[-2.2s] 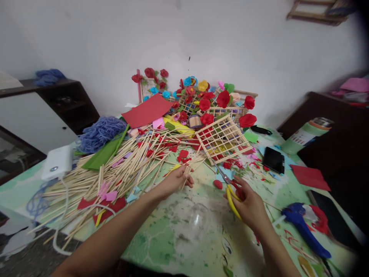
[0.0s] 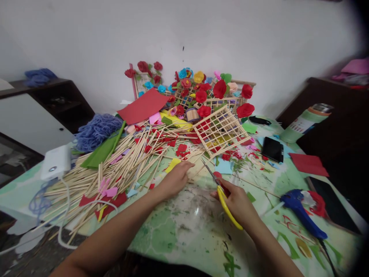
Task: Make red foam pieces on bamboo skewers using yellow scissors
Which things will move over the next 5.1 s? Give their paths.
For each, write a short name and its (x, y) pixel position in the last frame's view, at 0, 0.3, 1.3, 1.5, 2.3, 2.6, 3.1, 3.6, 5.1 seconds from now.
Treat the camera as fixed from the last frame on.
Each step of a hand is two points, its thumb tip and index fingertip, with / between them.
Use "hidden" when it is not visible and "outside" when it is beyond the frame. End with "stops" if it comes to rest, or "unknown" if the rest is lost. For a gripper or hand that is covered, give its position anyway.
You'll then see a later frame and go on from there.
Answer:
scissors with yellow and red handles: (219, 185) (214, 189) (214, 191) (213, 191) (218, 186) (213, 188) stops
short bamboo skewer piece: (195, 171) (196, 169) (194, 168) (192, 171) (184, 178) (195, 174) (197, 175) stops
left hand: (187, 176)/(197, 168) (195, 173)/(198, 173) (194, 172)/(196, 174) (194, 169)/(191, 178) (191, 165)/(191, 167) (198, 175)/(197, 176) (199, 178)/(199, 177) (200, 178)/(202, 178) (199, 179)/(198, 187)
right hand: (217, 192)/(214, 180) (212, 195)/(209, 183) (211, 198)/(208, 185) (210, 199)/(207, 184) (216, 192)/(216, 175) (212, 196)/(211, 176) (212, 198)/(210, 177) (211, 199)/(210, 177) (208, 197)/(210, 176)

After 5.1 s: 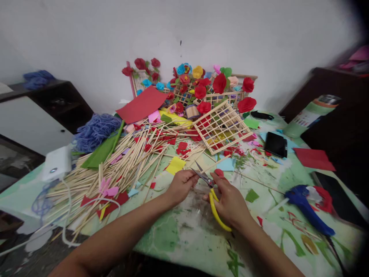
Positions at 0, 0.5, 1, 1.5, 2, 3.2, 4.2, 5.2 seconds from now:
scissors with yellow and red handles: (212, 187) (214, 190) (230, 178) stops
short bamboo skewer piece: (199, 174) (200, 176) (186, 177) (201, 173) (196, 170) (190, 182) (191, 181) (206, 174)
left hand: (199, 176)/(199, 185) (201, 177)/(201, 184) (190, 163)/(192, 169) (197, 178)/(198, 175) (190, 174)/(191, 174) (194, 168)/(196, 167) (192, 165)/(190, 167) (201, 181)/(208, 173)
right hand: (210, 194)/(211, 173) (210, 197)/(210, 176) (228, 183)/(232, 166) (205, 174)/(205, 173) (200, 171)/(203, 176) (190, 173)/(186, 181) (188, 178)/(185, 182) (206, 176)/(204, 175)

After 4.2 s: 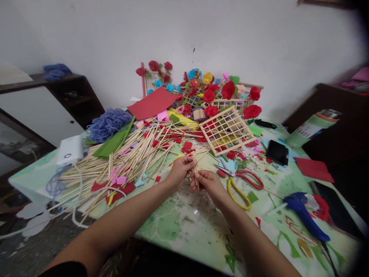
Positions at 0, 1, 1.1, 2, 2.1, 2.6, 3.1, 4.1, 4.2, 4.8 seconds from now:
scissors with yellow and red handles: (234, 177) (234, 177) (234, 177) (232, 177) (232, 177) (233, 173) (225, 175) (229, 179) (229, 177) (230, 183)
short bamboo skewer piece: (197, 177) (210, 172) (205, 168) (205, 174) (203, 173) (202, 173) (200, 172) (202, 174) (203, 173) (204, 177)
left hand: (198, 162)/(196, 164) (205, 178)/(212, 172) (206, 173)/(211, 174) (208, 177)/(209, 179) (207, 174)/(207, 173) (208, 175)/(206, 174) (205, 173)/(207, 167) (207, 175)/(209, 171) (207, 176)/(208, 173) (209, 180)/(208, 180)
right hand: (194, 174)/(191, 177) (211, 173)/(209, 173) (214, 171)/(215, 164) unknown

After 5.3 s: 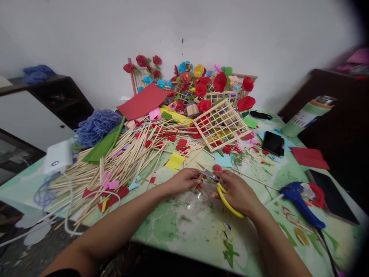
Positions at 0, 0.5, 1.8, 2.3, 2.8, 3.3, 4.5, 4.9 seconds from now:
scissors with yellow and red handles: (219, 182) (217, 183) (212, 183) (212, 180) (212, 183) stops
short bamboo skewer piece: (199, 178) (199, 177) (199, 172) (198, 170) (198, 169) (199, 171) (198, 172) (198, 174)
left hand: (203, 183)/(203, 188) (199, 181)/(199, 188) (201, 172)/(201, 179) (198, 168)/(196, 178) (200, 170)/(199, 176) (201, 170)/(196, 181) (201, 170)/(197, 181) (200, 175)/(196, 181)
right hand: (215, 193)/(212, 174) (214, 189)/(211, 175) (210, 189)/(206, 173) (210, 186)/(208, 169) (210, 187)/(208, 172) (209, 187)/(208, 170) (210, 188)/(207, 172) (208, 190)/(206, 173)

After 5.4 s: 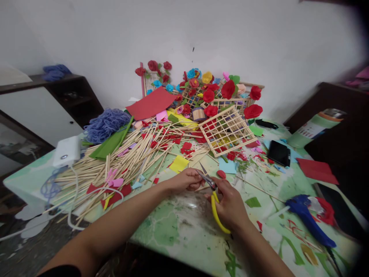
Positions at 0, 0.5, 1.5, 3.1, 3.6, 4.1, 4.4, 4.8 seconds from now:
scissors with yellow and red handles: (215, 190) (217, 188) (239, 176) (239, 176) (239, 176) (239, 176) (239, 176) (252, 176)
short bamboo skewer piece: (202, 178) (203, 177) (202, 171) hidden hidden hidden (206, 158) (200, 157)
left hand: (204, 176)/(203, 184) (204, 174)/(201, 179) (199, 176)/(199, 176) unknown
right hand: (213, 195)/(211, 178) (213, 196)/(211, 175) (206, 175)/(205, 178) (204, 178)/(203, 178) (204, 178)/(203, 178) unknown

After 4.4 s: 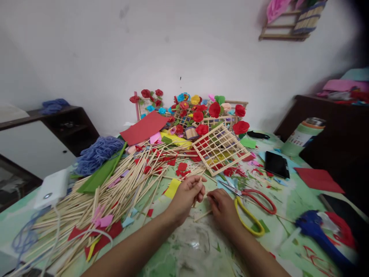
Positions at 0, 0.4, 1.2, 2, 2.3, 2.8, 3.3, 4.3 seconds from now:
scissors with yellow and red handles: (240, 197) (252, 194) (251, 192) (225, 195) (231, 204) (222, 210) stops
short bamboo skewer piece: (199, 182) (195, 181) (198, 189) (200, 187) (201, 188) (204, 197) stops
left hand: (204, 182)/(206, 181) (199, 183)/(202, 181) (199, 187)/(199, 189) (201, 187)/(202, 188) (202, 189)/(202, 190) (207, 201)/(208, 198) (209, 203)/(211, 201) (209, 201)/(208, 199)
right hand: (210, 198)/(207, 199) (228, 191)/(227, 188) (260, 200)/(267, 194) (228, 221)/(223, 189) (224, 215)/(226, 195) (219, 221)/(219, 194) (218, 224)/(219, 193) (220, 221)/(220, 193)

